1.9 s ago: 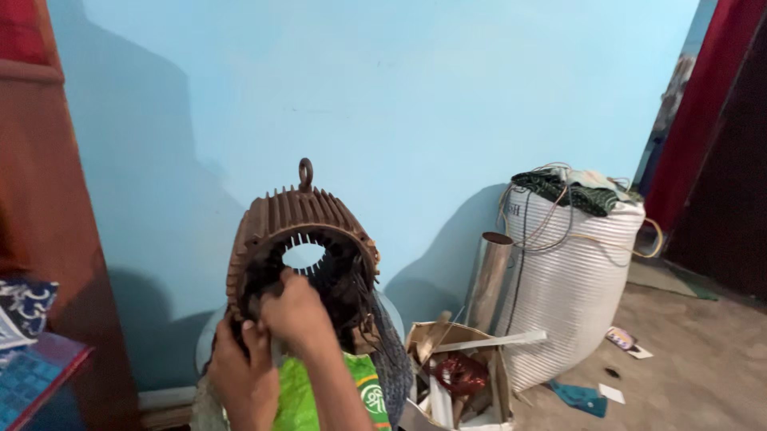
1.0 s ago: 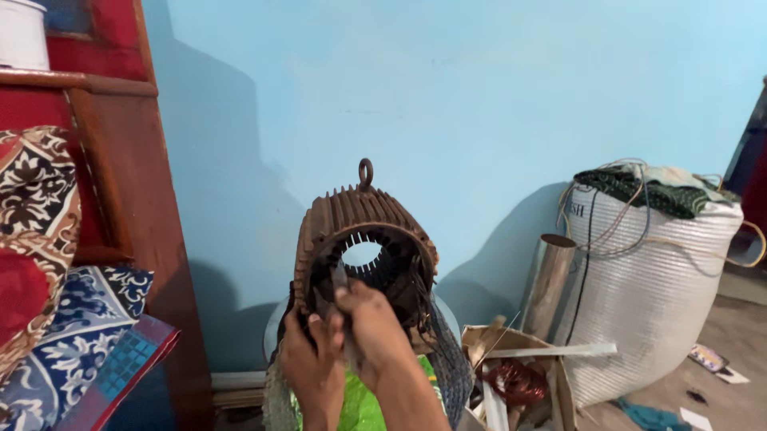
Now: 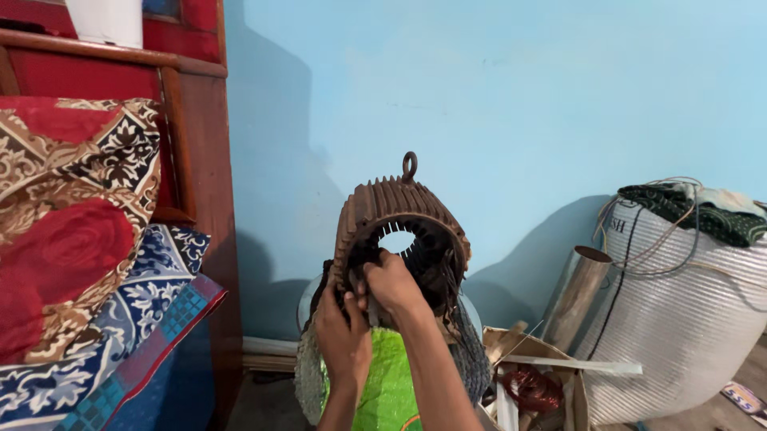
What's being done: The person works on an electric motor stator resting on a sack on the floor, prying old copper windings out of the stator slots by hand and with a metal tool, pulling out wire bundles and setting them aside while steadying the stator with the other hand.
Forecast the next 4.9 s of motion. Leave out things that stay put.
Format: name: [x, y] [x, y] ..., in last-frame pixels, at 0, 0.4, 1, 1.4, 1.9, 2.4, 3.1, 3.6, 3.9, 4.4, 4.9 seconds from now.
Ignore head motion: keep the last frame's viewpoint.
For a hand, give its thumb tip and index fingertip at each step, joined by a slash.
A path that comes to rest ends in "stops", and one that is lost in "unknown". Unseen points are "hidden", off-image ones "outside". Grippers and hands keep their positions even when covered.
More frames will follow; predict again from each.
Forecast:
long flat metal tool: [369, 302] [368, 305] [371, 298] [369, 300] [368, 305] [369, 289] [387, 296] [378, 295] [388, 310] [408, 292] [409, 295]
left hand: [347, 294]/[339, 282] [349, 289]/[340, 280] [348, 291]/[335, 280] [346, 289]/[337, 287] [349, 291]/[341, 288] [347, 295]/[337, 285] [348, 291]/[332, 274] [348, 292]/[336, 278] [349, 296]/[336, 280] [375, 317]/[374, 276] unknown
right hand: [364, 267]/[358, 267] [365, 270]/[360, 267] [366, 271]/[376, 243] [361, 292]/[368, 268] [362, 274]/[358, 267] [364, 258]/[361, 265] [377, 272]/[372, 270] [370, 271]/[369, 271] [375, 291]/[367, 266] [417, 313]/[403, 289] [412, 311]/[399, 293]

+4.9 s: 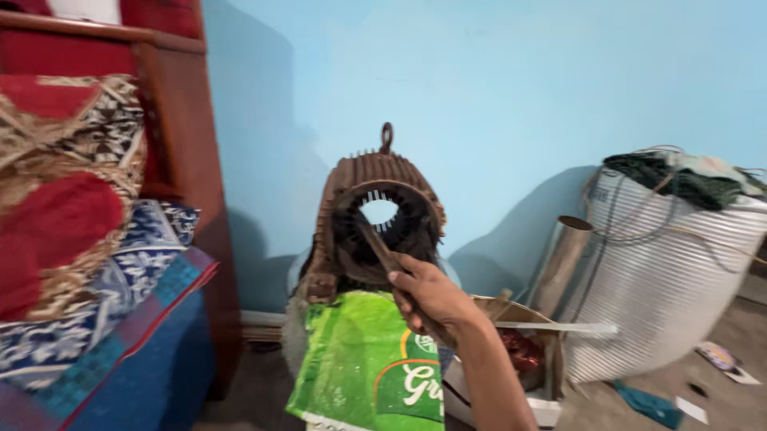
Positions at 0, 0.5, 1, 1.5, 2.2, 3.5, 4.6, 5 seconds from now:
long flat metal tool: [387, 261] [389, 261] [387, 266] [360, 275] [372, 262] [392, 259] stops
right hand: [389, 275]/[378, 260] [389, 276]/[377, 259] [387, 281]/[380, 261] [384, 276]/[372, 276] [370, 169]/[386, 155] [404, 271]/[429, 259] [406, 270]/[421, 263] [405, 267]/[421, 263]

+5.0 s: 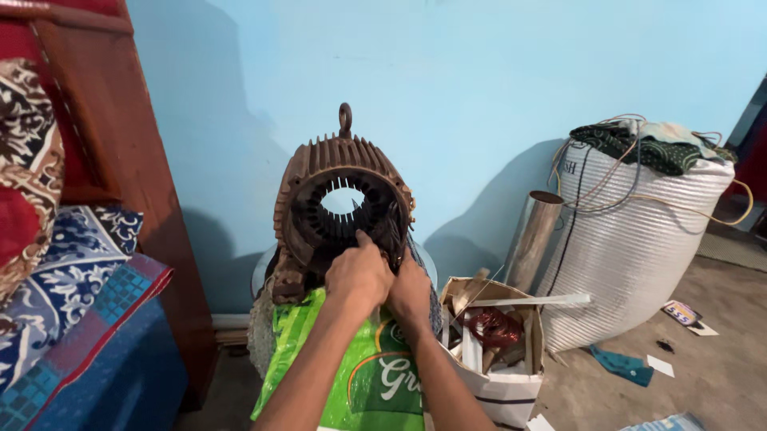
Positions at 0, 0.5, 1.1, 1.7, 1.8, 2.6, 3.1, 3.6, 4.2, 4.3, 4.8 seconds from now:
long flat metal tool: [366, 245] [377, 266] [374, 269] [361, 257] [367, 270] [357, 248] [385, 254] [384, 245] [379, 269] [382, 252] [366, 244]
left hand: [381, 268]/[352, 229] [383, 283]/[353, 239] [379, 279]/[352, 242] [378, 260]/[351, 229] [378, 271]/[353, 236] [363, 248]/[350, 235] [394, 234]/[388, 226] [389, 234]/[371, 219] [387, 245]/[378, 224] [387, 237]/[362, 218] [376, 231]/[381, 214]

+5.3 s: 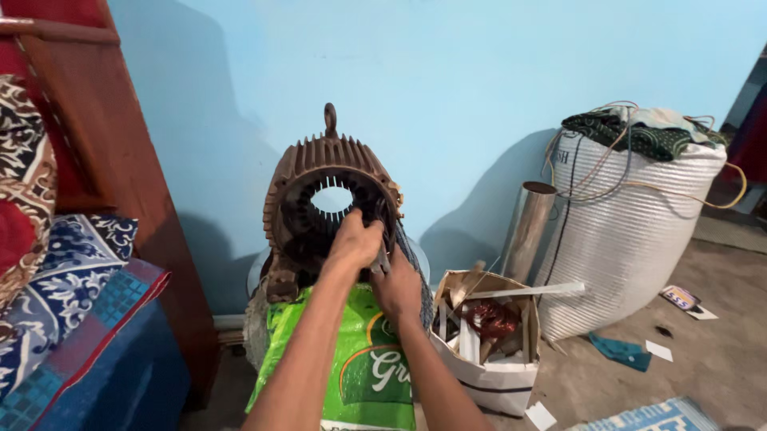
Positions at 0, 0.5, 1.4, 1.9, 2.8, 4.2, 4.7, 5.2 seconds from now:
long flat metal tool: [375, 239] [378, 258] [390, 268] [379, 241] [385, 263] [367, 243] [367, 249] [360, 254]
left hand: [382, 226]/[362, 213] [383, 237]/[359, 218] [394, 251]/[354, 218] [385, 231]/[367, 229] [387, 245]/[356, 221] [375, 216]/[354, 200] [369, 236]/[344, 212] [363, 236]/[367, 219]

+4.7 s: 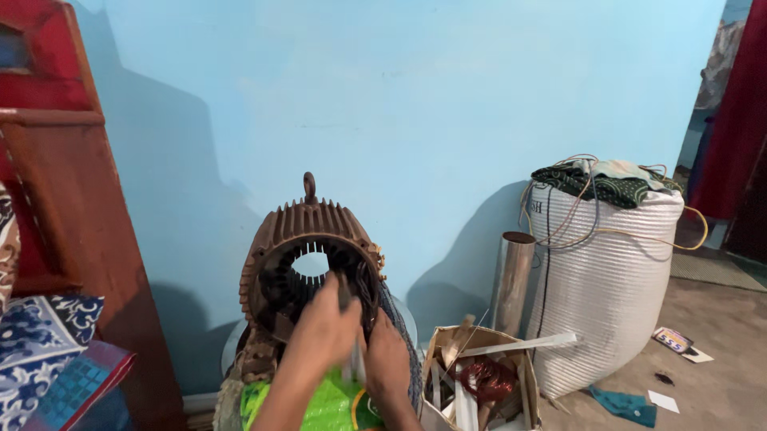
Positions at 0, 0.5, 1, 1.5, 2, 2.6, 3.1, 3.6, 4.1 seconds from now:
long flat metal tool: [350, 314] [343, 319] [337, 300] [343, 296] [351, 305] [343, 315] [364, 317] [346, 332] [329, 329]
left hand: [352, 300]/[325, 275] [345, 299]/[350, 280] [345, 293]/[349, 288] [347, 269]/[347, 274] [355, 282]/[349, 282] [346, 300]/[338, 279] [359, 313]/[333, 288] [355, 313]/[332, 287] [351, 310]/[334, 295]
right hand: [356, 323]/[377, 310] [361, 321]/[371, 317] [351, 317]/[370, 310] [350, 321]/[371, 297] [357, 322]/[373, 308] [366, 313]/[377, 296] [371, 318]/[377, 303] [356, 325]/[373, 310] [352, 318]/[371, 302]

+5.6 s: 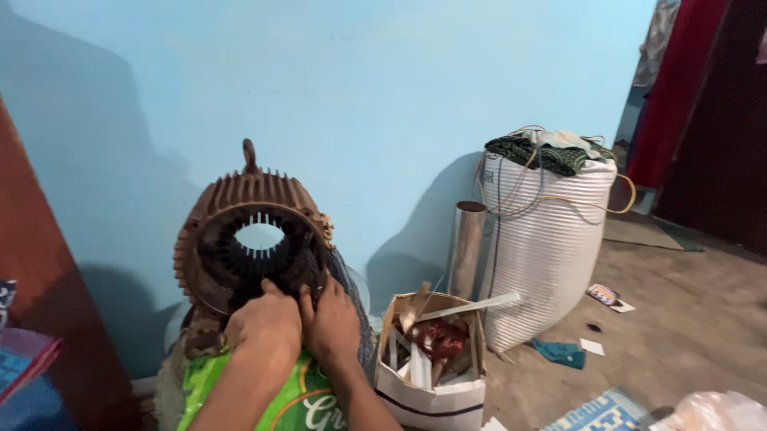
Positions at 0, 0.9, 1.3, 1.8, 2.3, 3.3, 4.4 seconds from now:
long flat metal tool: hidden [252, 298] [252, 267] [245, 271] [252, 287] [247, 267] [255, 274]
left hand: [276, 322]/[258, 282] [244, 341]/[244, 300] [262, 309]/[251, 296] [260, 311]/[249, 305] [262, 325]/[258, 321] [260, 303]/[244, 282] [261, 336]/[252, 270]

